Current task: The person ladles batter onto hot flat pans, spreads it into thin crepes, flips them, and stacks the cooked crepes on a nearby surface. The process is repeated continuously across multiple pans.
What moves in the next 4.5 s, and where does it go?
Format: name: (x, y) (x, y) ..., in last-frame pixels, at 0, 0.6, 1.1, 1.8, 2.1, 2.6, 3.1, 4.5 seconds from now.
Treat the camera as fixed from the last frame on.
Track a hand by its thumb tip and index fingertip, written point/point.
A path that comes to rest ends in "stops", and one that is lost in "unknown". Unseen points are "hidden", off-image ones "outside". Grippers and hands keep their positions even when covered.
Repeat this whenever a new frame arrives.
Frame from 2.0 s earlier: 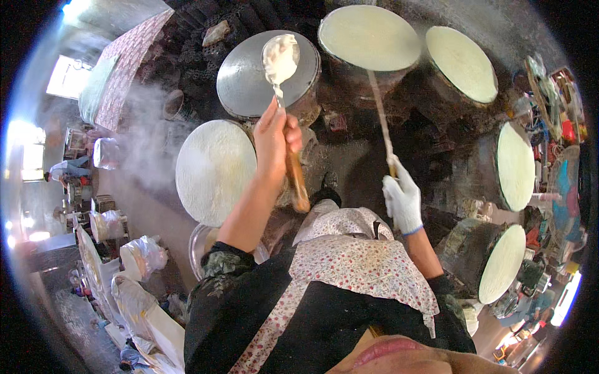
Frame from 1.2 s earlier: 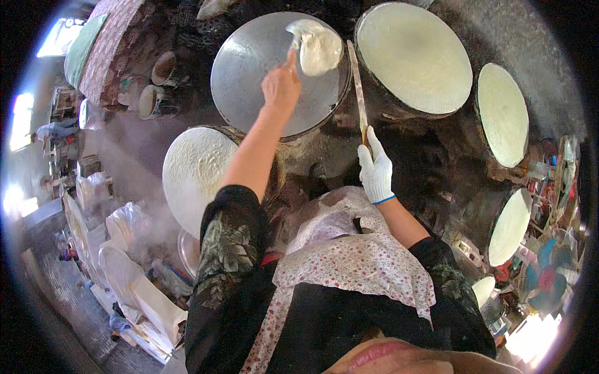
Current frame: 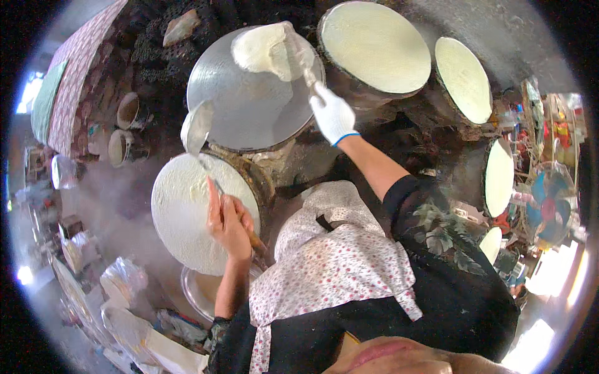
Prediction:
metal ladle with wooden handle: (212, 178) (220, 182) (226, 181) (246, 180) (250, 183) (253, 182) (257, 201) (164, 246)
long flat wooden batter spreader: (303, 64) (267, 69) (267, 67) (270, 59) (271, 42) (235, 85) (251, 104) (204, 148)
left hand: (228, 196)/(211, 174) (237, 201)/(216, 180) (243, 198)/(220, 182) (263, 191)/(237, 182) (266, 189)/(240, 182) (271, 189)/(246, 184) (272, 207)/(249, 204) (198, 264)/(157, 247)
right hand: (307, 94)/(309, 80) (290, 92)/(289, 82) (289, 86)/(285, 76) (290, 72)/(284, 63) (291, 61)/(283, 52) (280, 84)/(270, 81) (293, 98)/(280, 96) (237, 178)/(220, 158)

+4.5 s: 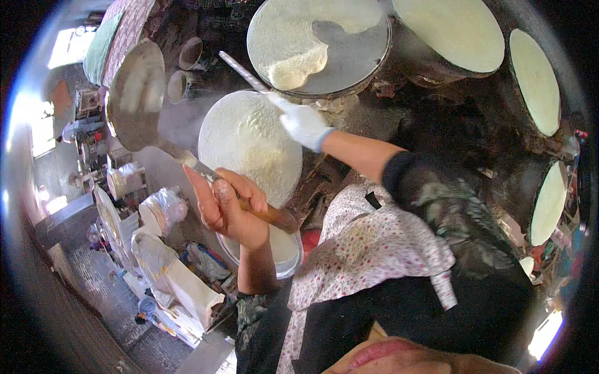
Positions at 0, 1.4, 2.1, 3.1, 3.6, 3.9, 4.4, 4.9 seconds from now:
metal ladle with wooden handle: (190, 160) (277, 169) (316, 154) (311, 147) (301, 161) (265, 91) (299, 97) (276, 125)
long flat wooden batter spreader: (258, 85) (322, 87) (338, 104) (373, 48) (370, 55) (356, 47) (357, 41) (382, 34)
left hand: (218, 183)/(184, 161) (293, 198)/(273, 171) (331, 174)/(304, 149) (326, 173)/(303, 148) (312, 179)/(293, 157) (273, 109)/(257, 86) (292, 87)/(286, 74) (263, 110)/(263, 129)
right hand: (288, 118)/(273, 97) (352, 118)/(345, 98) (372, 118)/(357, 100) (381, 63)/(383, 52) (381, 77)/(380, 62) (368, 64)/(366, 52) (382, 71)/(379, 58) (392, 51)/(387, 41)

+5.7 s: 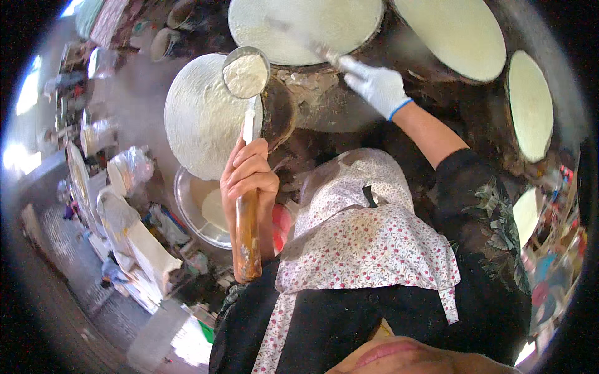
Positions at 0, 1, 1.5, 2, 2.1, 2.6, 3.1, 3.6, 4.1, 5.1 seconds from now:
metal ladle with wooden handle: (248, 150) (245, 134) (247, 148) (254, 137) (254, 136) (237, 147) (234, 141) (245, 160) (259, 180) (249, 182)
long flat wooden batter spreader: (320, 50) (402, 57) (387, 59) (426, 90) (434, 80) (466, 17) (468, 14) (348, 115) (350, 114) (355, 110)
left hand: (239, 142)/(233, 160) (233, 133)/(234, 133) (233, 153)/(233, 154) (244, 138)/(266, 113) (245, 136)/(267, 111) (226, 156)/(245, 124) (224, 145)/(243, 113) (236, 162)/(250, 131) (250, 186)/(262, 153) (240, 190)/(249, 159)
right hand: (345, 81)/(341, 63) (372, 111)/(379, 95) (386, 86)/(379, 79) (416, 99)/(420, 91) (418, 96)/(419, 90) (459, 30)/(461, 33) (457, 33)/(459, 31) (387, 129)/(387, 127) (420, 74)/(422, 71) (390, 115)/(383, 108)

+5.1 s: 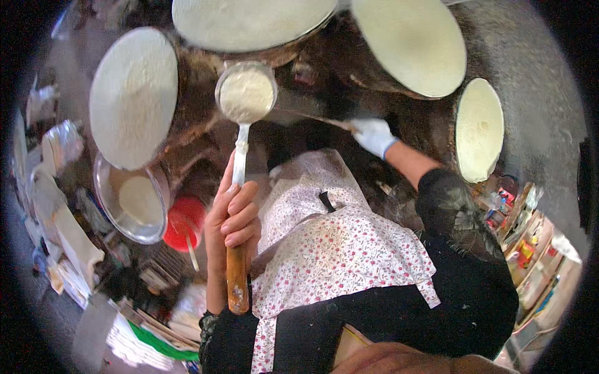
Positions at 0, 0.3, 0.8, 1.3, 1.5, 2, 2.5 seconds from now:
metal ladle with wooden handle: (239, 178) (219, 186) (263, 159) (272, 155) (273, 152) (274, 151) (276, 164)
long flat wooden batter spreader: (323, 119) (356, 90) (387, 123) (354, 121) (361, 134) (384, 130) (388, 46)
left hand: (231, 186)/(238, 150) (208, 197)/(224, 171) (250, 154)/(275, 136) (264, 152)/(289, 135) (265, 150)/(291, 134) (266, 148)/(292, 129) (267, 167)/(289, 138)
right hand: (357, 127)/(350, 120) (356, 141)/(351, 128) (373, 149)/(381, 136) (342, 165)/(355, 148) (348, 178)/(361, 163) (361, 176)/(372, 163) (366, 85)/(382, 60)

